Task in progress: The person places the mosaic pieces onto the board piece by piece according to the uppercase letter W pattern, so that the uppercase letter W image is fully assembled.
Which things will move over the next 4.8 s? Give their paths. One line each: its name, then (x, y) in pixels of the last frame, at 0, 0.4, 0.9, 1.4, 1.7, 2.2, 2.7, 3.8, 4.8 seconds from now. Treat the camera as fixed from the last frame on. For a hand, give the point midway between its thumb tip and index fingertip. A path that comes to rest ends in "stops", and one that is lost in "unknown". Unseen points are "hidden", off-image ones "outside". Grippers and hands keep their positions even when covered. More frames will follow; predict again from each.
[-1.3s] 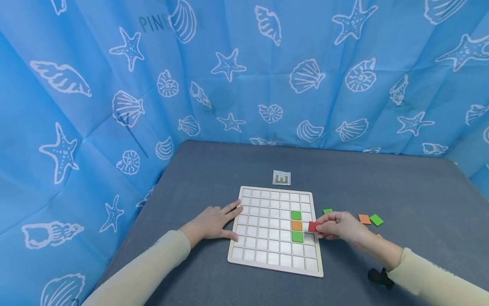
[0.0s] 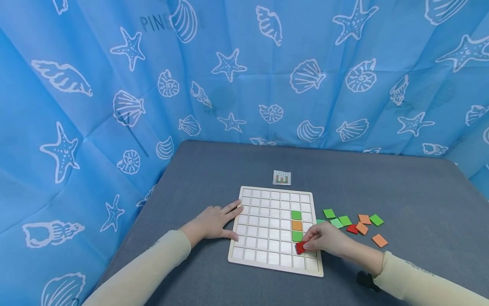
right hand: (307, 247) (305, 248) (307, 248) (310, 241) (326, 226) (346, 213) (349, 218) stops

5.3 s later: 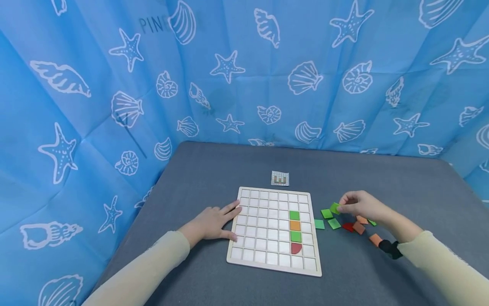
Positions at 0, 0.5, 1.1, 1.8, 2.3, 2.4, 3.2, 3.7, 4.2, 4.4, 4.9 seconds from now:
green square tile: (335, 208) (323, 214) (312, 219) (301, 226) (294, 236) (292, 238) (287, 246) stops
right hand: (342, 211) (329, 214) (318, 219) (309, 227) (301, 236) (300, 238) (293, 245) (291, 246) (298, 241) (306, 234) (334, 211)

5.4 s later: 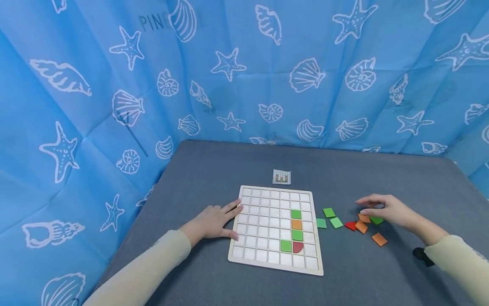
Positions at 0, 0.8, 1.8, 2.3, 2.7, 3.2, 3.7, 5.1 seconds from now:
orange square tile: (364, 218) (364, 217) (365, 217) (360, 209) (350, 204) (336, 201) (324, 202) (293, 215)
right hand: (363, 208) (366, 217) (367, 219) (363, 210) (357, 202) (342, 199) (328, 199) (298, 214)

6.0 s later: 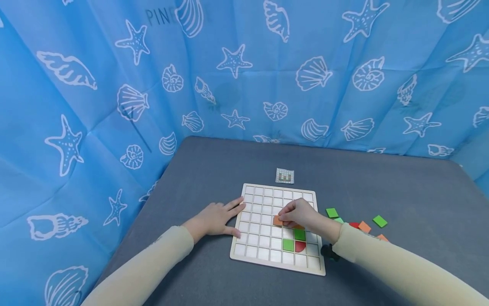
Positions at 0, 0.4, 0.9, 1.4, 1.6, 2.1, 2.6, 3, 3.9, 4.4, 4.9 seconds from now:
light green square tile: (339, 220) (339, 220) (339, 220) (339, 220) (339, 220) (339, 220) (339, 220) (339, 220) (339, 219) (332, 208) (320, 211)
right hand: (283, 219) (283, 218) (295, 212) (334, 197) (347, 193) (362, 209) (349, 223) (345, 224) (346, 219) (339, 209) (326, 210)

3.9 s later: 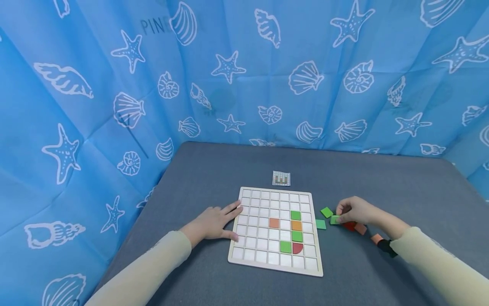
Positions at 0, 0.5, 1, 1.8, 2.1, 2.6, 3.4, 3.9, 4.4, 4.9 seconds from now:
light green square tile: (335, 219) (328, 209) (316, 212) (299, 218) (294, 222) (285, 228) (275, 233) stops
right hand: (342, 220) (334, 210) (321, 211) (304, 216) (300, 220) (291, 227) (281, 231) (281, 231) (295, 221) (318, 213)

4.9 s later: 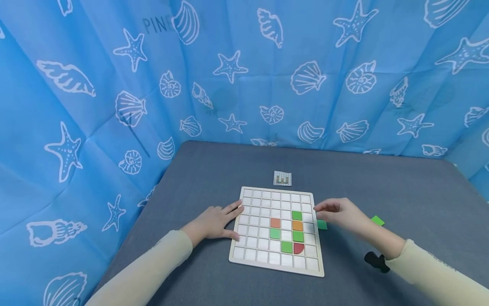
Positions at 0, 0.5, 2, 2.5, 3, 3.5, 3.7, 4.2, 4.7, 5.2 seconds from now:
orange square tile: (361, 228) (361, 228) (362, 227) (364, 224) (353, 218) (337, 216) (331, 217) (316, 222) (300, 231) (287, 240)
right hand: (319, 214) (340, 209) (365, 227) (369, 226) (361, 216) (344, 216) (337, 217) (322, 221) (306, 230) (293, 239)

